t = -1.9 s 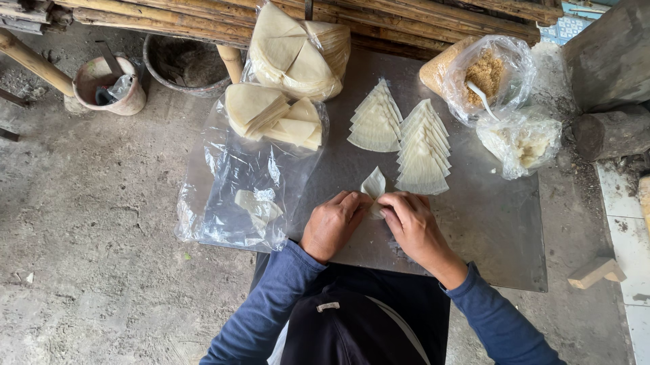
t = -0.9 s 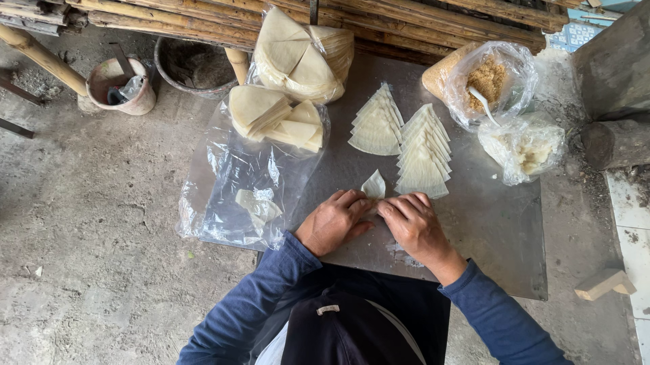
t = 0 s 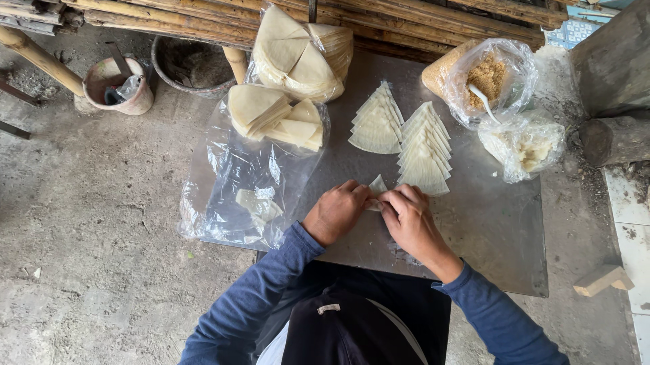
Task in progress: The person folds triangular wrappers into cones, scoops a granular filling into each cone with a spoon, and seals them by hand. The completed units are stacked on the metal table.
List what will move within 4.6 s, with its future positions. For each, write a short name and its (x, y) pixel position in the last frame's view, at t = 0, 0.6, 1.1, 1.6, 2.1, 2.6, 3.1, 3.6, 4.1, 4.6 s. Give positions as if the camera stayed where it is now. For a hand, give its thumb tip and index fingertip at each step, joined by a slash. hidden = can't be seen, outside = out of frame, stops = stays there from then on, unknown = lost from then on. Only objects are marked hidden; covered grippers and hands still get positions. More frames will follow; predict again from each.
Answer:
triangular pastry wrapper: (376, 194) (374, 190) (374, 191) (374, 188) (374, 191) (374, 189) (373, 185) (373, 172) (376, 165) (394, 276)
left hand: (371, 202)/(367, 197) (364, 198)/(363, 192) (365, 202)/(361, 198) (367, 198)/(363, 192) (368, 195)/(364, 190) (364, 188)/(362, 185) (367, 185)/(364, 182) (362, 180)/(365, 170) (359, 175)/(359, 162) (358, 173)/(358, 162)
right hand: (381, 204)/(380, 199) (373, 209)/(373, 203) (373, 211)/(376, 204) (374, 208)/(377, 196) (373, 205)/(377, 195) (375, 200)/(380, 189) (378, 196)/(379, 189) (374, 188)/(381, 160) (383, 169)/(384, 161) (407, 281)/(406, 271)

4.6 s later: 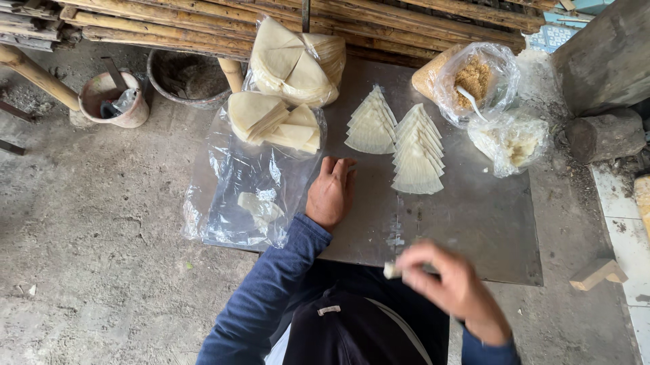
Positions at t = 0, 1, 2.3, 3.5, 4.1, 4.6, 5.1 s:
white plastic spoon: (470, 99) (470, 99) (470, 99) (465, 94) (469, 97) (484, 93) (406, 183)
triangular pastry wrapper: (416, 175) (416, 175) (455, 125) (387, 186) stops
left hand: (353, 173)/(352, 162) (374, 165)/(374, 157) (385, 185)/(392, 175) (366, 192)/(363, 185) stops
right hand: (404, 274)/(403, 264) (422, 209)/(421, 196) (468, 115)/(473, 104) (469, 122)/(475, 103) (481, 107)/(480, 105) (500, 106)/(498, 101) (432, 198)/(425, 189)

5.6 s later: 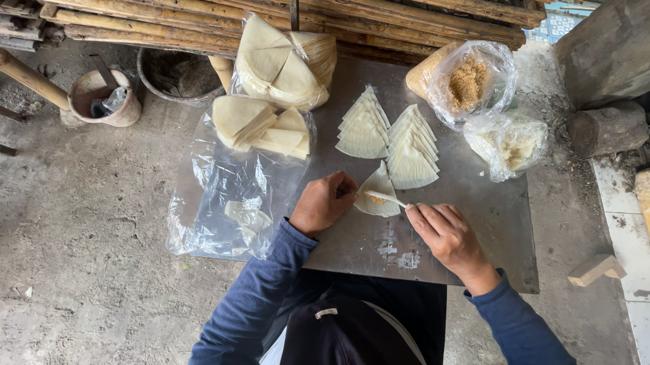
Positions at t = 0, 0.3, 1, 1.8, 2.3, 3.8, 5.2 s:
white plastic spoon: (386, 198) (385, 199) (451, 147) (465, 104) stops
triangular pastry wrapper: (378, 196) (377, 195) (376, 195) (375, 195) (374, 192) (376, 186) (377, 178)
left hand: (354, 197)/(352, 188) (354, 196)/(352, 188) (356, 195)/(354, 188) (357, 197)/(358, 187) (362, 201)/(363, 191) (366, 215)/(370, 195) (367, 194)/(369, 187)
right hand: (418, 220)/(409, 204) (417, 218)/(408, 206) (472, 174)/(475, 163) (396, 215)/(392, 205) (390, 209)/(381, 198) (381, 206)/(380, 200) (377, 200)/(376, 190)

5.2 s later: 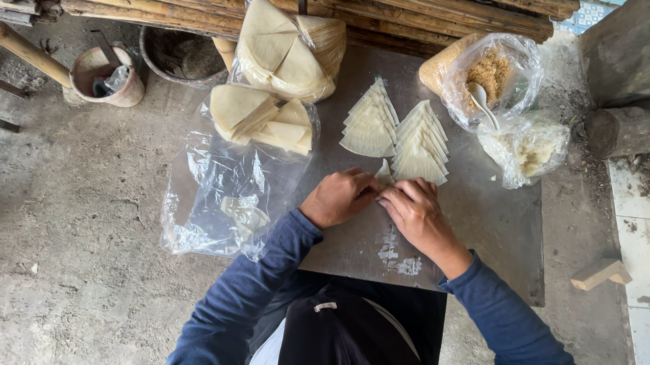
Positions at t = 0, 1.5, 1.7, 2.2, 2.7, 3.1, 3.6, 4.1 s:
triangular pastry wrapper: (383, 180) (382, 177) (382, 175) (381, 172) (373, 207) (362, 201) (368, 183) (367, 173)
left hand: (372, 197)/(374, 189) (368, 183)/(369, 177) (371, 180)/(370, 175) (373, 177)/(372, 172) (365, 208)/(362, 203) (356, 204)/(360, 186) (348, 193)/(351, 178) (350, 194)/(353, 181)
right hand: (382, 204)/(382, 193) (383, 190)/(385, 182) (383, 188)/(383, 182) (383, 183)/(383, 177) (373, 225)/(374, 214) (359, 221)/(372, 184) (378, 200)/(377, 172) (374, 178)/(372, 168)

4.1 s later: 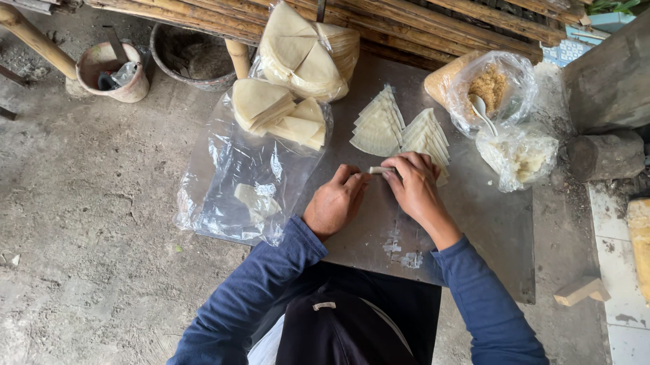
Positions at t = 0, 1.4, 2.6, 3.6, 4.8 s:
white plastic spoon: (482, 112) (482, 112) (482, 112) (482, 112) (500, 103)
triangular pastry wrapper: (426, 161) (426, 161) (460, 136) (399, 175) (398, 180)
left hand: (364, 188)/(368, 176) (405, 182)/(408, 175) (410, 185)/(412, 170) (380, 180)/(376, 170) (378, 185)/(374, 175)
right hand: (385, 175)/(384, 166) (416, 279)/(411, 262) (471, 125)/(472, 123) (388, 193)/(391, 180) (514, 114)/(513, 115)

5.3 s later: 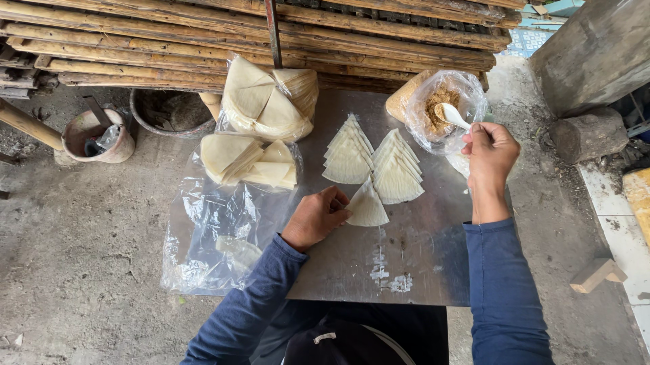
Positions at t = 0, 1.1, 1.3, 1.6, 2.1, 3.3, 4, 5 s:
white plastic spoon: (456, 118) (374, 210) (375, 210) (433, 163) (451, 115) (375, 209) (455, 133) (443, 120)
right hand: (474, 125)/(472, 125) (403, 227)/(395, 213) (403, 227)/(396, 214) (460, 182)/(460, 178) (462, 128)/(464, 124) (402, 219)/(396, 211) (477, 153)/(478, 154) (383, 225)/(384, 217)

